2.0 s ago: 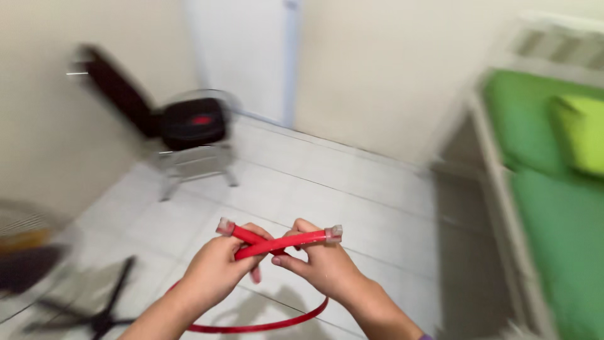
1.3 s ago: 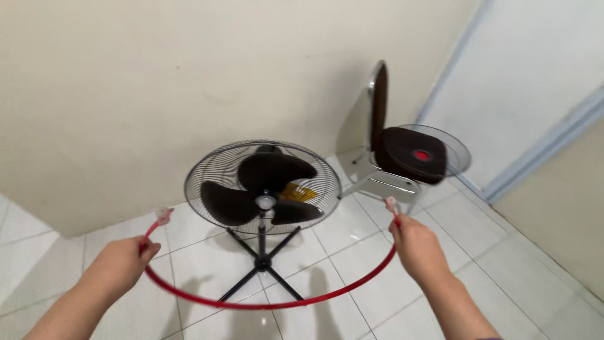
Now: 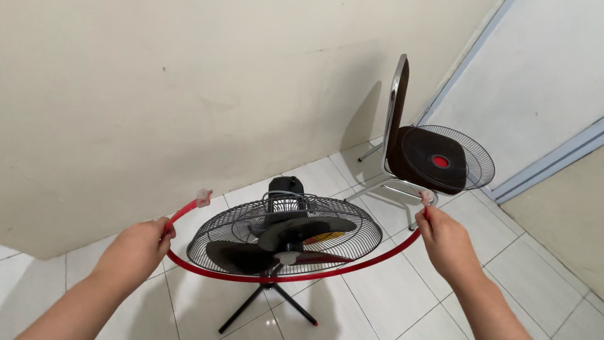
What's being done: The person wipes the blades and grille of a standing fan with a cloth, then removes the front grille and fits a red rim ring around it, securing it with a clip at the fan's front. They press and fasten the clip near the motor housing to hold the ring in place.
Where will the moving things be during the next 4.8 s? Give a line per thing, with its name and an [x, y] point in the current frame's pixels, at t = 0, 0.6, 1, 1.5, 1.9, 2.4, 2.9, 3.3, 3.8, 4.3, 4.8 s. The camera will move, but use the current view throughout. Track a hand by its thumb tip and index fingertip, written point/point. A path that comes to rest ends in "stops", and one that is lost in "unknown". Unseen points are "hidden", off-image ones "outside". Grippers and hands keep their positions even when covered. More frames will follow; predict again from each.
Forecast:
left hand: [166, 237]/[166, 236] [161, 235]/[159, 233] [161, 233]/[160, 231] [162, 230]/[161, 229] [168, 228]/[168, 227] [177, 223]/[176, 224] [189, 220]/[186, 223] [204, 228]/[198, 224] [208, 227]/[202, 225] [231, 221]/[232, 209] [262, 215]/[274, 194]
right hand: [418, 216]/[424, 224] [418, 211]/[425, 218] [414, 212]/[421, 219] [408, 209]/[414, 214] [401, 207]/[405, 210] [387, 205]/[397, 210] [386, 205]/[396, 211] [382, 206]/[394, 213] [370, 206]/[379, 208] [346, 213]/[344, 199] [337, 214]/[330, 192]

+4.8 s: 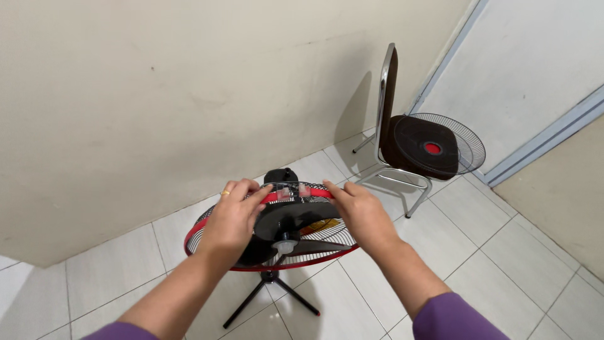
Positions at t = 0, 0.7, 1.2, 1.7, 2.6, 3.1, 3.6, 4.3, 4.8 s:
red rim ring: [281, 267] [293, 264] [291, 266] [292, 266] [293, 263] [292, 263] [291, 263] stops
left hand: [259, 208]/[271, 186] [308, 202]/[300, 193] [303, 203]/[295, 199] [304, 203]/[294, 198] [305, 203]/[295, 197] [306, 203]/[295, 197] [298, 203]/[293, 191] [291, 203]/[289, 194] [287, 206]/[285, 197]
right hand: [333, 202]/[325, 181] [316, 207]/[308, 182] [331, 199]/[317, 182] [311, 197]/[305, 164] [314, 195]/[312, 171] [311, 193]/[312, 176] [310, 196]/[310, 181] [312, 195]/[326, 188] [308, 196]/[324, 190]

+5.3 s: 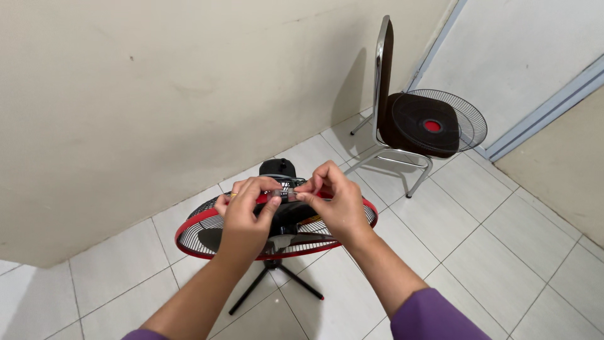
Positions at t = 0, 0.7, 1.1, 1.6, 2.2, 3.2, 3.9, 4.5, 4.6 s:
red rim ring: [283, 255] [283, 257] [283, 259] [283, 261] [282, 260] [290, 258] [298, 265] [289, 275] [285, 275]
black standing fan: [281, 229] [281, 229] [281, 229] [281, 229] [281, 229] [281, 229] [281, 229] [289, 238] [287, 237]
left hand: [278, 200]/[277, 191] [278, 198]/[278, 190] [279, 196]/[278, 190] [279, 195]/[279, 190] [280, 197]/[277, 189] [283, 201]/[286, 187] [291, 198]/[291, 191] stops
right hand: [301, 193]/[318, 187] [303, 190]/[322, 183] [304, 189]/[323, 182] [303, 188]/[323, 181] [302, 187]/[323, 181] [294, 194]/[294, 185] [319, 223]/[298, 197] [308, 222]/[301, 194] [311, 219]/[301, 194]

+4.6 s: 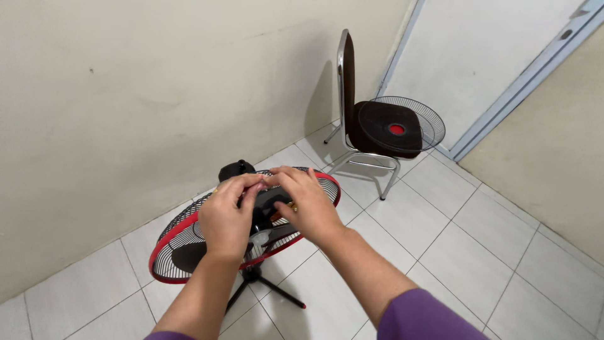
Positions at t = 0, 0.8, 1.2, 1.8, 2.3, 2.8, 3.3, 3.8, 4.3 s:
red rim ring: [259, 259] [272, 268] [355, 313] outside outside outside outside outside outside
black standing fan: [259, 225] [270, 239] [338, 272] outside outside outside outside outside outside
left hand: [260, 185]/[257, 178] [278, 210]/[277, 202] [372, 258]/[372, 249] outside outside outside outside outside outside
right hand: [280, 206]/[269, 182] [316, 205]/[298, 188] [402, 250]/[382, 227] outside outside outside outside outside outside

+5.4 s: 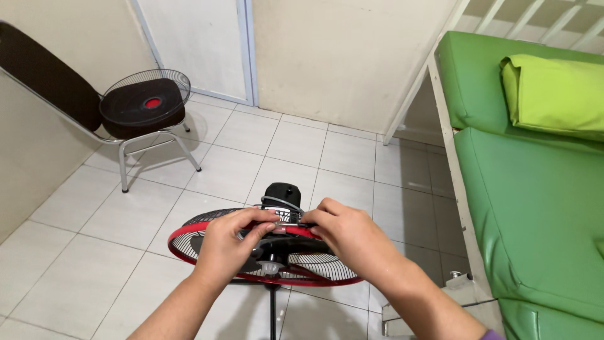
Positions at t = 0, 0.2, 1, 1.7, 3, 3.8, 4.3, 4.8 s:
black-handled screwdriver: [306, 225] [304, 224] [305, 233] [299, 231] [289, 230] [287, 231] [293, 227] [294, 228]
left hand: [271, 225]/[271, 216] [273, 227]/[273, 218] [268, 236]/[271, 218] [273, 236]/[276, 217] [272, 236]/[266, 229] [277, 235]/[274, 227] [271, 233]/[267, 226] [271, 238]/[267, 231]
right hand: [316, 230]/[306, 221] [314, 224]/[307, 218] [311, 233]/[313, 231] [307, 220]/[313, 227] [303, 231]/[303, 226] [311, 223]/[313, 224] [317, 216]/[315, 215] [323, 214]/[323, 224]

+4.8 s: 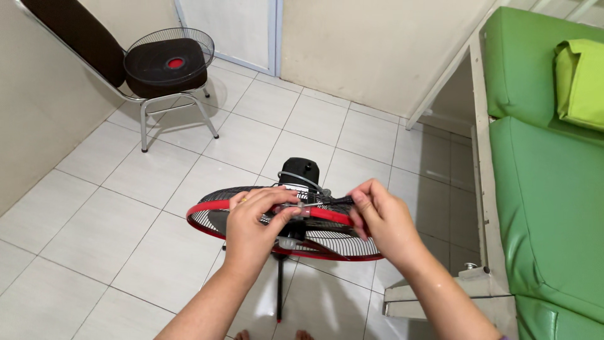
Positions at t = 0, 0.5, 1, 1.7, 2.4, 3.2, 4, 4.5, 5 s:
left hand: [297, 210]/[293, 202] [296, 210]/[292, 201] [294, 208]/[290, 197] [294, 207]/[291, 196] [294, 207]/[290, 195] [294, 213]/[287, 205] [294, 213]/[288, 208] [290, 214]/[284, 200] [278, 212]/[267, 202]
right hand: [355, 191]/[352, 201] [357, 202]/[360, 197] [349, 199]/[353, 216] [350, 202]/[357, 221] [358, 197]/[361, 224] [356, 201]/[351, 204] [359, 211]/[351, 208] [350, 215]/[348, 218] [345, 218]/[344, 211]

